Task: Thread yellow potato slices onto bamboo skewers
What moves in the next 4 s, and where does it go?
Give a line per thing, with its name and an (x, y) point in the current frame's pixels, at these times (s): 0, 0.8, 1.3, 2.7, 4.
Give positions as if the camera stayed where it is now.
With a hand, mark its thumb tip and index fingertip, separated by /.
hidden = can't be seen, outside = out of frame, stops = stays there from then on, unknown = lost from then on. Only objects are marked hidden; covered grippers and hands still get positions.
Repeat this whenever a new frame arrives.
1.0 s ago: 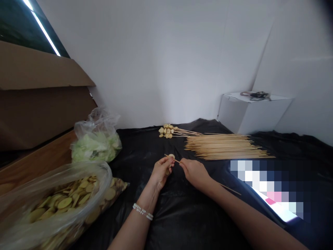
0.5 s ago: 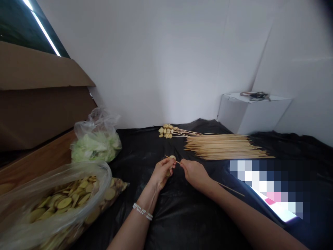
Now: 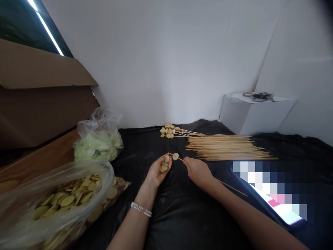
left hand: (166, 157)/(168, 154) (165, 155)/(164, 152) (167, 154)/(165, 151) (171, 157)/(169, 153) (174, 159)/(172, 156)

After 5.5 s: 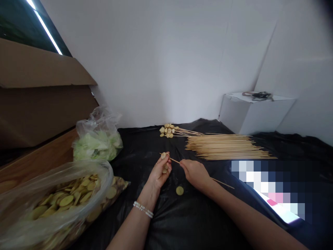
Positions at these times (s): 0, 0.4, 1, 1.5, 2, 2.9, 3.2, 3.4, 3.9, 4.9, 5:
bamboo skewer: (195, 169) (194, 170) (194, 170) (194, 171) (194, 171) (194, 171) (194, 171) (194, 170) (200, 164) (196, 161) (197, 163)
yellow potato slice: (167, 156) (167, 157) (166, 157) (168, 158) (169, 158) (170, 158) (170, 158) (170, 157) (177, 148) stops
yellow potato slice: (163, 156) (164, 157) (163, 157) (164, 157) (164, 155) (164, 155) (166, 155) (167, 155) (174, 147) stops
yellow potato slice: (180, 190) (180, 190) (180, 190) (180, 190) (180, 190) (180, 190) (180, 190) (180, 190) (180, 190) (170, 159) (167, 157)
left hand: (169, 156)/(167, 153) (169, 158)/(169, 156) (168, 158)/(166, 153) (172, 158)/(170, 154) (163, 153)/(168, 154) (164, 155)/(164, 153) (170, 157)/(168, 154) (170, 156)/(169, 154) (178, 163)/(176, 163) (171, 159)/(168, 159) (167, 156)/(164, 156)
right hand: (181, 165)/(181, 168) (182, 165)/(181, 169) (181, 165)/(181, 169) (181, 165)/(182, 169) (181, 165)/(181, 169) (182, 165)/(181, 168) (181, 165)/(181, 169) (182, 164)/(181, 168) (188, 157)/(187, 160) stops

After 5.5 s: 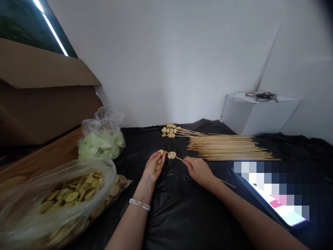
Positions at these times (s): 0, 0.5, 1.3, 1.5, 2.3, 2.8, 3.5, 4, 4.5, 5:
bamboo skewer: (197, 167) (197, 168) (199, 170) (199, 170) (197, 171) (198, 172) (198, 175) stops
left hand: (161, 154)/(159, 152) (160, 154)/(159, 151) (163, 155)/(161, 154) (164, 155)/(162, 154) (162, 154)/(162, 153) (165, 154)/(163, 154) (166, 155)/(165, 154) (167, 155)/(166, 155) stops

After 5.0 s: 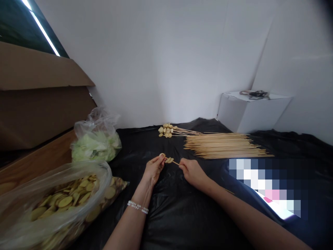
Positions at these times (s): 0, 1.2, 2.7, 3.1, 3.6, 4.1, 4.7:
bamboo skewer: (196, 174) (194, 169) (192, 170) stops
yellow potato slice: (168, 160) (169, 153) (165, 155) (166, 155) (164, 156) (165, 156) (166, 157)
handful of potato slices: hidden hidden (165, 171) (166, 171) (163, 171) (165, 172) (159, 169)
left hand: (165, 155)/(165, 155) (170, 156)/(170, 155) (169, 159)/(170, 157) (169, 157)/(170, 156) (165, 155)/(163, 154) (169, 155)/(166, 156) (158, 152)/(159, 153)

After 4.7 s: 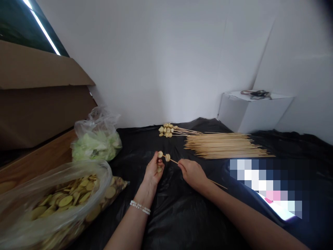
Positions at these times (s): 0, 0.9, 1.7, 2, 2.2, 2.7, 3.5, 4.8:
bamboo skewer: (191, 169) (192, 171) (193, 170) (191, 170) (192, 170) (198, 172) (199, 171) (206, 175)
yellow potato slice: (168, 158) (168, 158) (170, 156) (169, 156) (170, 156) (178, 159) (179, 159) (181, 161)
yellow potato slice: (166, 157) (167, 157) (167, 155) (167, 156) (167, 156) (176, 158) (176, 158) (178, 161)
yellow potato slice: (160, 154) (162, 155) (163, 152) (163, 153) (163, 153) (171, 155) (171, 155) (174, 159)
handful of potato slices: (159, 169) hidden hidden (164, 170) (164, 170) (166, 171) (168, 172) hidden
left hand: (158, 152)/(160, 153) (165, 154)/(165, 156) (169, 154)/(170, 155) (165, 151)/(166, 154) (168, 152)/(170, 156) (177, 159)/(175, 157) (172, 161)/(170, 157) (173, 155)/(177, 157)

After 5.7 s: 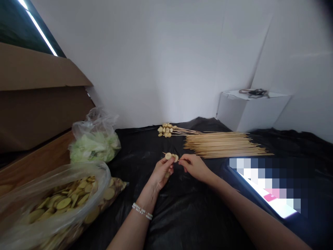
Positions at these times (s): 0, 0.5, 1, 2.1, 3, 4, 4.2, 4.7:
yellow potato slice: (173, 158) (175, 154) (171, 161) (176, 151) (173, 158) stops
yellow potato slice: (168, 156) (171, 151) (167, 158) (171, 148) (168, 156) (168, 158) stops
yellow potato slice: hidden (165, 166) (172, 169) (170, 156) (158, 153) stops
handful of potato slices: (168, 172) (165, 171) (171, 174) (167, 171) (157, 167) (157, 167) (157, 167) hidden
left hand: (175, 158)/(174, 157) (162, 150)/(169, 153) (160, 154)/(176, 153) (171, 158)/(169, 154) (159, 154)/(158, 150) stops
right hand: (181, 162)/(181, 167) (182, 159)/(182, 165) (177, 170)/(177, 171) (182, 157)/(183, 163) (180, 162)/(178, 165) stops

